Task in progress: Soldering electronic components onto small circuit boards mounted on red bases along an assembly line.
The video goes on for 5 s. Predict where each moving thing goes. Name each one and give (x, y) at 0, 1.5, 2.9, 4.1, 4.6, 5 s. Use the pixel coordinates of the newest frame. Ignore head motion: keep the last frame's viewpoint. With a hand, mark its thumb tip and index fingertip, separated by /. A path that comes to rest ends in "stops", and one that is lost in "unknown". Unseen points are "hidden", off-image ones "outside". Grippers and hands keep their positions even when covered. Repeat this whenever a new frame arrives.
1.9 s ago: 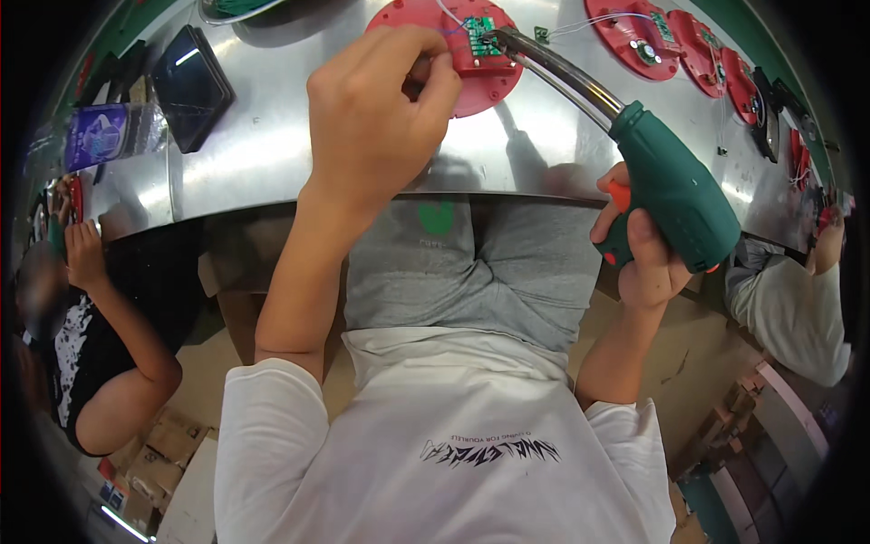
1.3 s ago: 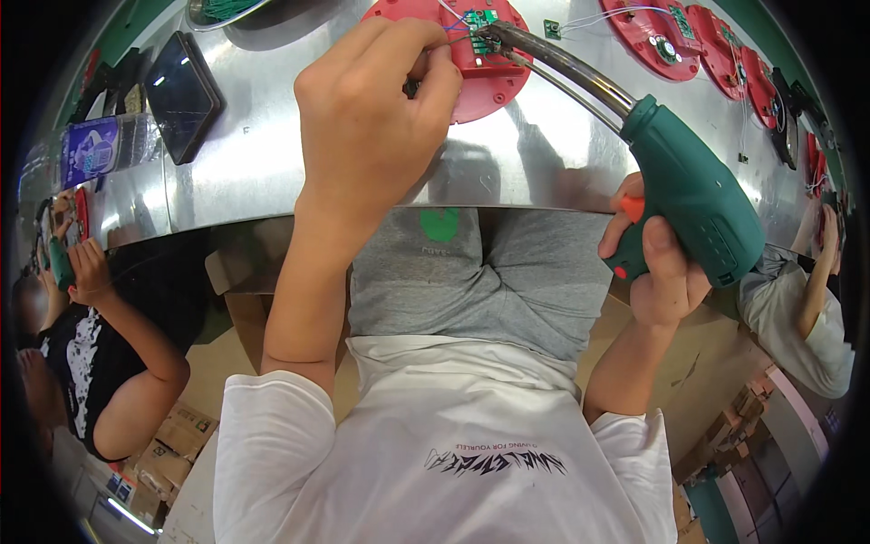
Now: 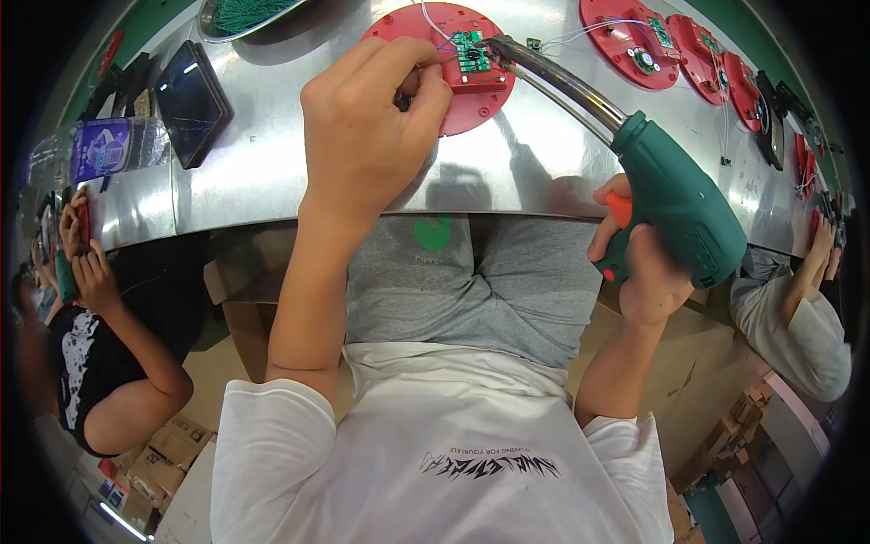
green soldering gun: (670, 194) (774, 182) (757, 187) (765, 167) (760, 160) (762, 160)
red round base with circuit board: (440, 68) (465, 56) outside stops
left hand: (439, 69)/(432, 56) (450, 93)/(441, 16) unknown
right hand: (640, 230)/(637, 161) (766, 190)/(742, 153) (755, 192)/(730, 164) (759, 157)/(735, 146) (755, 150)/(732, 138) (757, 152)/(733, 137)

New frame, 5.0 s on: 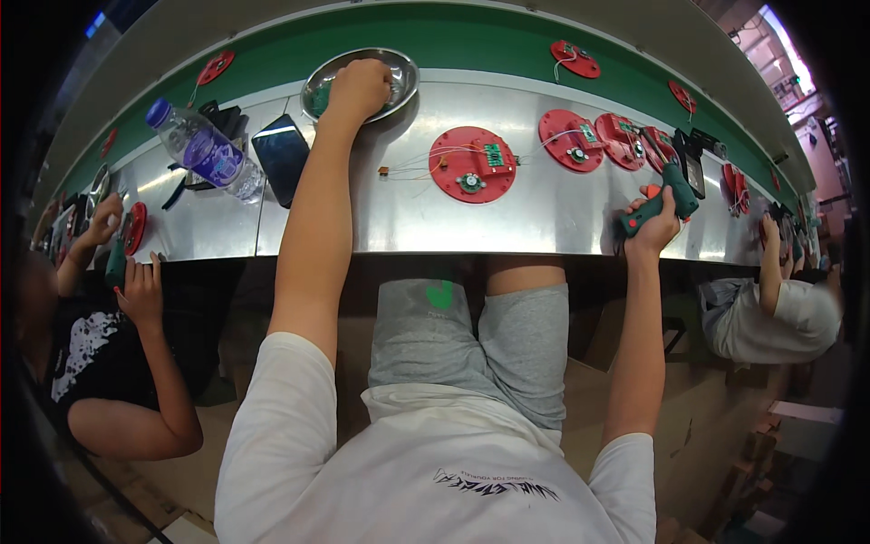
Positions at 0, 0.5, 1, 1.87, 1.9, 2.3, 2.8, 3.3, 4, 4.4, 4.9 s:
green soldering gun: (676, 192) (675, 190) (683, 201) (603, 209) (603, 208) (605, 206) (618, 197) (607, 206) (625, 197) (668, 190) (681, 207)
red round base with circuit board: (473, 165) (473, 165) (473, 165) (473, 165) (473, 165) (473, 165) (473, 165) (473, 165) (473, 165) (479, 165) (485, 89)
left hand: (381, 84)/(386, 81) (383, 79)/(381, 76) (438, 60)/(437, 59) (471, 168)/(468, 162) (471, 167)/(468, 162) (473, 166)/(470, 163) (475, 165)/(470, 164) (472, 165)/(473, 157) (473, 166)/(473, 161) (472, 173)/(476, 165) (471, 83)/(463, 75)
right hand: (670, 188)/(651, 186) (668, 186)/(650, 186) (675, 200)/(658, 190) (585, 238)/(581, 210) (585, 237)/(582, 209) (587, 234)/(583, 207) (605, 220)/(596, 191) (588, 236)/(587, 202) (610, 221)/(603, 189) (661, 200)/(640, 191) (667, 206)/(650, 198)

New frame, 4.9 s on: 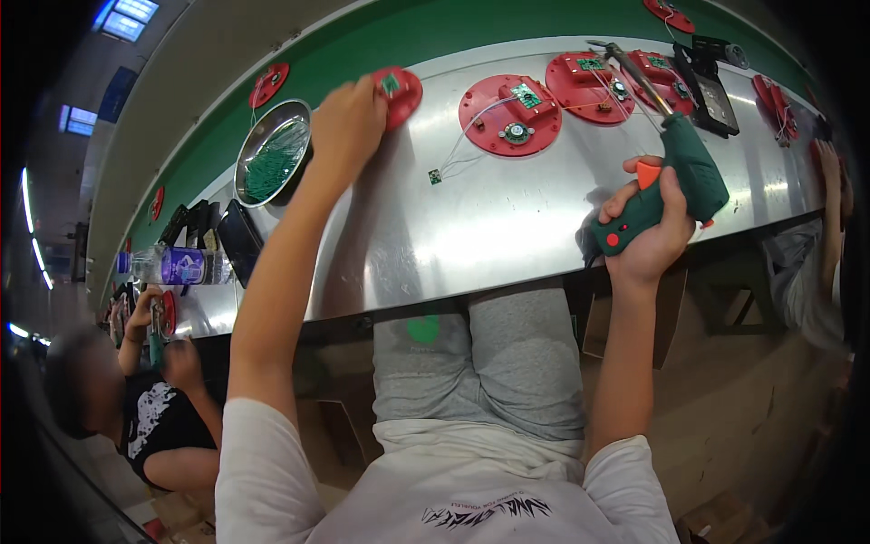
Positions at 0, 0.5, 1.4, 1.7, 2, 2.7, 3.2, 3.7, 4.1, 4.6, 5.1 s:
green soldering gun: (691, 166) (703, 183) (702, 166) (699, 167) (651, 157) (563, 194) (588, 181) (655, 173) (629, 171) (627, 169) (643, 172)
red round base with circuit board: (389, 98) (388, 54) stops
red round base with circuit board: (510, 116) (500, 134) (411, 179) stops
short green wire: hidden hidden (288, 130) (276, 121) (308, 125) (409, 173) (413, 172) hidden hidden hidden hidden
left hand: (376, 97)/(367, 91) (489, 136)/(488, 128) (279, 136)/(282, 131) (264, 125)/(266, 121) (309, 134)/(310, 124) (405, 187)/(398, 187) (406, 185)/(400, 183) (424, 196)/(418, 193) (428, 187)/(413, 178) (447, 179)/(420, 156) (420, 197)/(400, 169)
right hand: (667, 169)/(641, 162) (690, 181)/(655, 165) (689, 169)/(656, 159) (687, 168)/(653, 158) (631, 176)/(613, 156) (545, 235)/(534, 210) (567, 224)/(559, 181) (643, 194)/(609, 196) (612, 179)/(585, 183) (618, 174)/(592, 183) (634, 173)/(604, 178)

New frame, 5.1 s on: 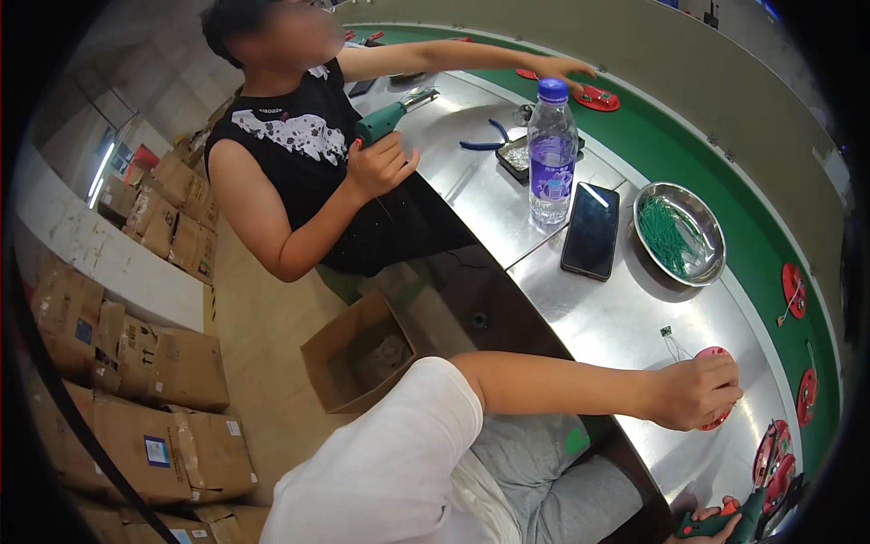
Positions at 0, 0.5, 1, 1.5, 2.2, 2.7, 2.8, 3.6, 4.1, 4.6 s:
green soldering gun: (744, 518) (732, 516) (723, 501) (724, 497) (738, 528) outside outside outside hidden hidden
red round base with circuit board: (711, 388) (711, 388) (711, 388) (711, 388) (716, 388) (749, 343) (771, 323) (817, 337) stops
red round base with circuit board: (794, 291) (794, 291) (794, 291) (794, 291) (794, 291) (794, 291) (794, 291) (823, 411) (732, 361) (715, 358)
left hand: (717, 415)/(735, 398) (713, 392)/(720, 387) (711, 388)/(717, 384) (709, 390)/(709, 390) (707, 392)/(713, 390) (750, 337)/(748, 333) (774, 314)/(771, 308) (798, 378)/(804, 360) (716, 325)/(732, 315) (684, 257)/(685, 249)
right hand: (742, 515)/(734, 500) (715, 514)/(734, 493) (700, 505)/(716, 483) (700, 503)/(717, 482) (727, 527)/(738, 509) outside/(743, 532) outside/(737, 539) outside unknown

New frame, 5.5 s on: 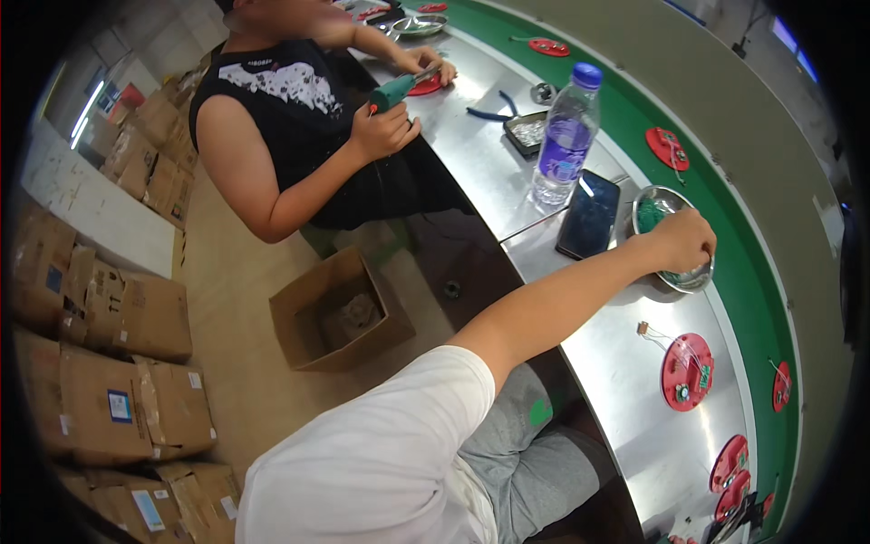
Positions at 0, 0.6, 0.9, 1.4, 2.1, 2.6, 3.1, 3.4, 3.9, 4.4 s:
green soldering gun: hidden outside (690, 535) (689, 520) (679, 508) (682, 508) (691, 514) (697, 518) (689, 514) (692, 522)
red round base with circuit board: (687, 371) (687, 371) (694, 383) (682, 398) (676, 393) stops
left hand: (702, 256)/(707, 255) (713, 247)/(715, 245) (699, 367)/(702, 361) (693, 375)/(700, 376) (676, 396)/(685, 394) (675, 395)/(682, 393) stops
right hand: outside outside/(693, 531) (680, 534)/(690, 512) (674, 518)/(689, 495) (657, 510)/(671, 493) (658, 510)/(677, 493) (677, 518)/(679, 500) (685, 520)/(679, 503) (679, 517)/(681, 499) (683, 525)/(685, 502)

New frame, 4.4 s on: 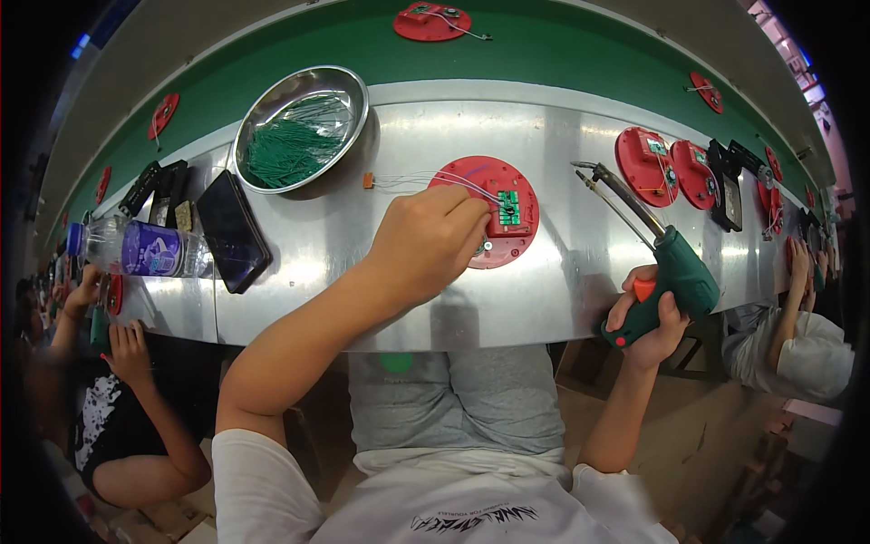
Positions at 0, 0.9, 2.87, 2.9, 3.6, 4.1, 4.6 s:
green soldering gun: (682, 272) (689, 265) (723, 299) (727, 298) (726, 295) (731, 287) (731, 275)
red round base with circuit board: (484, 211) (482, 213) (482, 213) (484, 211) (518, 31) stops
red round base with circuit board: (432, 22) (432, 22) (432, 22) (432, 22) (432, 22) (591, 97) (438, 190)
left hand: (479, 223)/(481, 215) (446, 189)/(453, 178) (472, 220)/(475, 212) (470, 220)/(474, 209) (572, 27)/(539, 6) (576, 89)/(575, 66) (435, 149)/(461, 123)
right hand: (674, 290)/(649, 261) (677, 281)/(651, 260) (709, 317)/(694, 275) (713, 315)/(696, 275) (717, 301)/(698, 275) (723, 290)/(702, 264) (725, 277)/(700, 255)

